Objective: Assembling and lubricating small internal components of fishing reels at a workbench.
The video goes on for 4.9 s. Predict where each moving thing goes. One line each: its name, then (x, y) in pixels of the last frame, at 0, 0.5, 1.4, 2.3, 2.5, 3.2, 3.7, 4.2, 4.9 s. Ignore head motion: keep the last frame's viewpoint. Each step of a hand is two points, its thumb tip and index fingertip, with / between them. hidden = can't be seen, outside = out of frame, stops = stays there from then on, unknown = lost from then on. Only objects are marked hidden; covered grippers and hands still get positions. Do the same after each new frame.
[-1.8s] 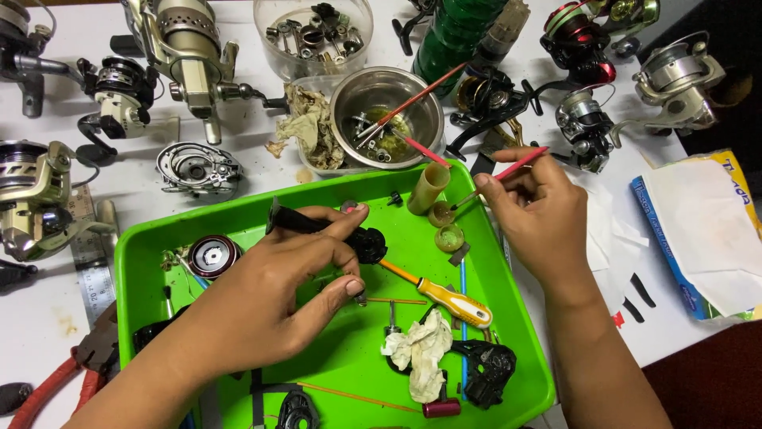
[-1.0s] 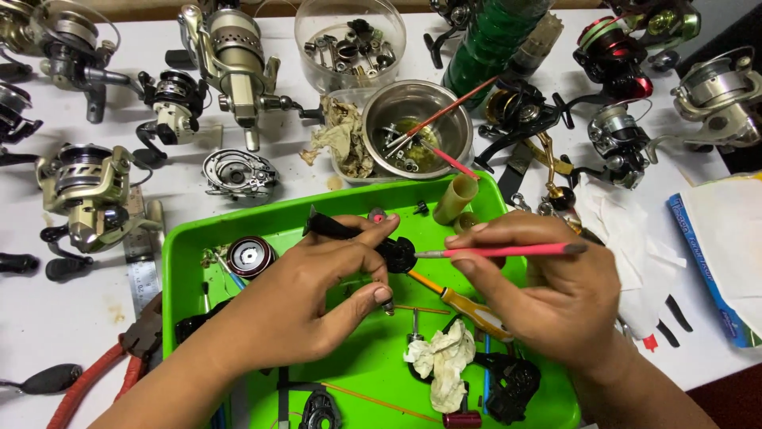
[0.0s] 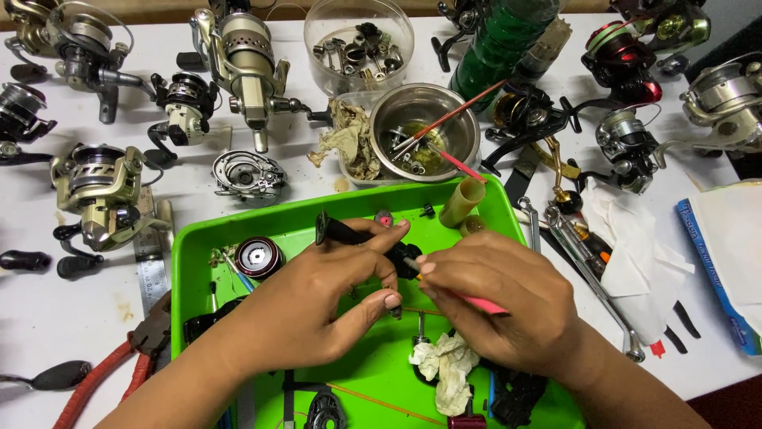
pink-handled small brush: (469, 298) (511, 270) (505, 262) (477, 280) (470, 281) (564, 252) (540, 278) (514, 295) hidden
black reel body with mounting foot: (388, 250) (389, 251) (386, 250) (390, 251) (390, 253) (389, 245) (386, 238) (389, 237) (373, 227)
brass pinion gear shaft: (396, 310) (396, 308) (392, 303) (395, 305) (396, 307) (392, 300) (392, 292) (394, 291) (395, 278)
left hand: (396, 301)/(387, 293) (394, 299)/(385, 294) (391, 291)/(384, 294) (395, 301)/(389, 289) (396, 301)/(388, 291) (391, 294)/(386, 287) (384, 285)/(380, 277) (389, 282)/(381, 277) (388, 278)/(370, 272)
right hand: (429, 289)/(429, 274) (471, 268)/(495, 249) (479, 266)/(503, 239) (451, 278)/(457, 266) (445, 285)/(456, 271) (529, 255)/(566, 240) (538, 291)/(532, 284) (522, 310)/(509, 303) (398, 290)/(411, 264)

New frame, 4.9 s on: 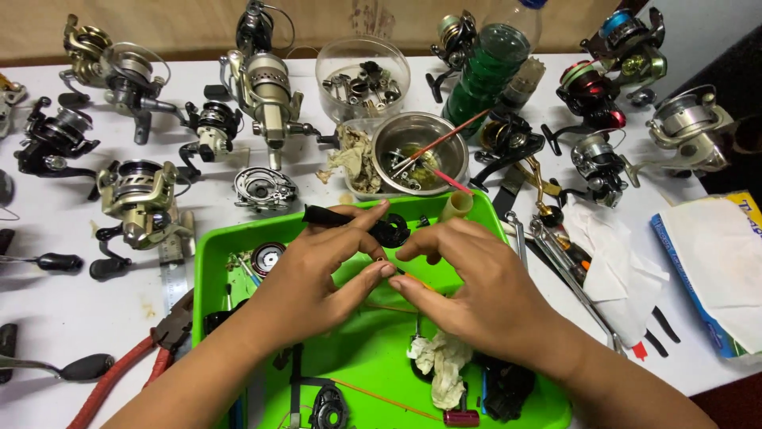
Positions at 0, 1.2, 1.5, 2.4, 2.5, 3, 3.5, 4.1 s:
black reel body with mounting foot: (375, 226) (385, 250) (382, 253) (381, 262) stops
brass pinion gear shaft: (394, 269) (440, 246) (403, 249) (395, 256) (397, 258) (405, 267) (414, 276) (414, 279)
left hand: (387, 270)/(372, 265) (389, 282)/(384, 242) (392, 286)/(380, 242) (391, 291)/(388, 255) (392, 292)/(392, 265) (388, 292)/(404, 271) (388, 289)/(403, 276) (372, 283)/(396, 286)
right hand: (397, 280)/(407, 256) (446, 254)/(447, 237) (415, 267)/(409, 253) (417, 278)/(403, 264) (419, 277)/(405, 266) (418, 276)/(405, 252) (421, 270)/(412, 253) (419, 276)/(412, 261)

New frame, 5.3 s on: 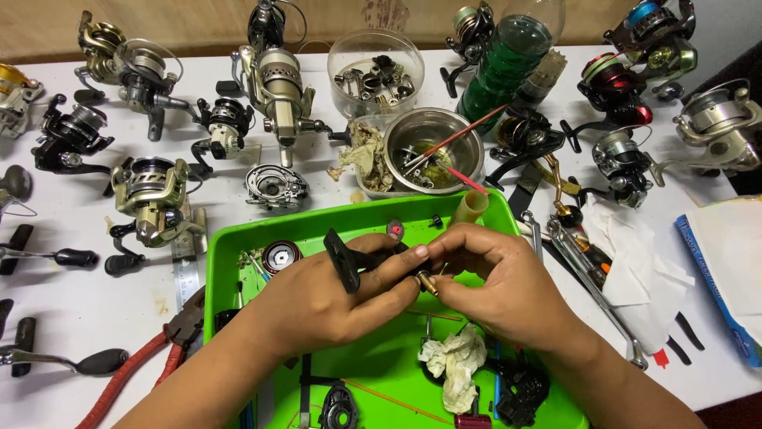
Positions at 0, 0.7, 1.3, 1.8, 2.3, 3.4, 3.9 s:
black reel body with mounting foot: (395, 260) (401, 239) (391, 275) (395, 273) (396, 270) (422, 210) (389, 224)
brass pinion gear shaft: (426, 282) (433, 275) (420, 304) (425, 302) (427, 300) (451, 245) (394, 265)
left hand: (397, 289)/(411, 279) (415, 294)/(407, 198) (401, 300)/(408, 230) (403, 297)/(407, 224) (407, 297)/(408, 222) (407, 272)/(397, 213) (378, 230)/(396, 201)
right hand: (432, 279)/(422, 258) (442, 272)/(440, 254) (431, 294)/(431, 280) (433, 289)/(433, 276) (432, 288)/(432, 277) (460, 240)/(466, 228) (418, 274)/(424, 257)

